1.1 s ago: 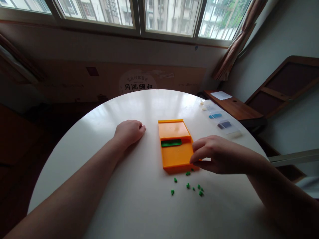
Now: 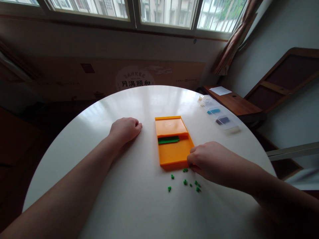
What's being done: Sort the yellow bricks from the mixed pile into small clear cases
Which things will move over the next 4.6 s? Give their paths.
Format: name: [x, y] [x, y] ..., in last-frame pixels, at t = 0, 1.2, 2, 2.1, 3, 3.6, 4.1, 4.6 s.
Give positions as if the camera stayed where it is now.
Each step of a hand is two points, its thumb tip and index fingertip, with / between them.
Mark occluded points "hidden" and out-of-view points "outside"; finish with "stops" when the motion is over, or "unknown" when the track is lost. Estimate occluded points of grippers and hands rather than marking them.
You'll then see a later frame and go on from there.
small green brick: [189, 166] [183, 145] [179, 143] stops
right hand: [196, 165]/[200, 173] [186, 144]/[183, 146] [183, 143]/[182, 144] stops

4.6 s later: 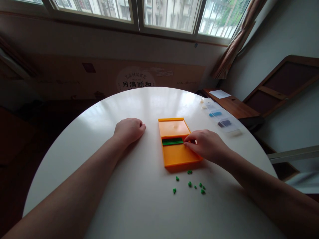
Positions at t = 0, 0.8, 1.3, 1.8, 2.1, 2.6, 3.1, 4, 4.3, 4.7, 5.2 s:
small green brick: [190, 172] [190, 172] [191, 171] [192, 172] [194, 163] [186, 146] [186, 145] [183, 140] stops
right hand: [187, 143]/[185, 144] [198, 169]/[203, 177] [198, 169]/[202, 176] [200, 173]/[205, 178] [201, 163]/[200, 168] [191, 146]/[188, 148] [190, 144]/[186, 146] [191, 141]/[183, 141] stops

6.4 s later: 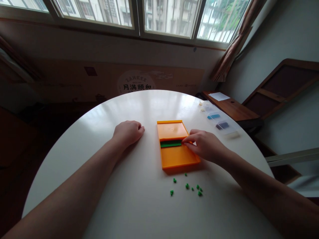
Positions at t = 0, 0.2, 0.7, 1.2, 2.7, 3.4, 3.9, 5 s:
small green brick: [174, 181] [174, 181] [174, 181] [174, 181] [173, 180] [185, 148] [182, 154] [183, 145]
right hand: [187, 144]/[183, 145] [186, 143]/[183, 145] [185, 142]/[182, 144] [185, 142]/[182, 144] [181, 181]/[184, 186] [188, 148]/[186, 150] [184, 153]/[184, 154] [191, 145]/[184, 146]

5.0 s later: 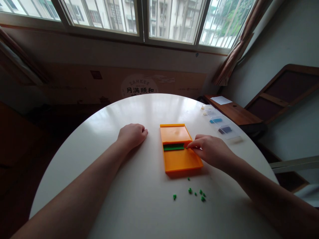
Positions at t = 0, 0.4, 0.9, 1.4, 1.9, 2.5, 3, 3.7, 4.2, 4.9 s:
small green brick: [174, 197] [174, 197] [174, 197] [174, 197] [174, 197] [174, 197] [175, 196] [188, 156] [186, 151] [187, 151]
right hand: [193, 148]/[187, 150] [193, 147]/[187, 148] [192, 147]/[186, 148] [191, 147]/[185, 148] [191, 147]/[186, 148] [193, 145]/[186, 145] [180, 196]/[185, 195] [190, 156]/[189, 157] [190, 151]/[187, 152] [191, 150]/[188, 152]

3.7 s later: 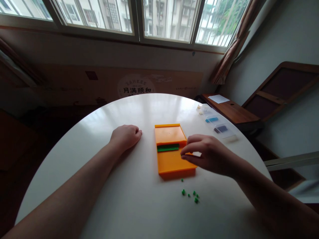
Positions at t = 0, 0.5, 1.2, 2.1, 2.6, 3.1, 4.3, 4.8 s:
small green brick: [182, 157] [181, 152] [182, 152] [179, 148] [179, 148] [179, 148] hidden hidden
small green brick: [183, 193] [183, 193] [183, 193] [183, 193] [183, 193] [183, 193] [181, 195] [180, 160]
right hand: [183, 158]/[182, 159] [185, 153]/[181, 154] [186, 151]/[182, 153] [184, 147]/[181, 148] [183, 148]/[179, 150] [184, 149]/[180, 151] [188, 194]/[192, 199] [185, 162]/[182, 165]

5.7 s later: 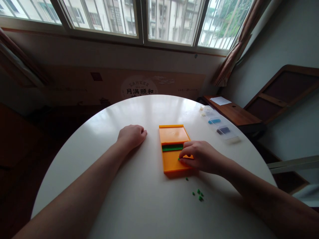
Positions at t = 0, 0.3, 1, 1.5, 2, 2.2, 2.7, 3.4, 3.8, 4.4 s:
small green brick: [179, 159] [180, 159] [181, 158] [182, 158] [186, 151] [185, 150] [185, 149] [183, 149] [184, 149] hidden
right hand: [183, 160]/[181, 161] [184, 159]/[183, 161] [185, 158]/[183, 162] [187, 158]/[183, 161] [190, 151]/[187, 152] [189, 150]/[188, 153] [188, 150]/[185, 152] [186, 148]/[186, 150] [185, 149]/[186, 150] [193, 156]/[192, 161]

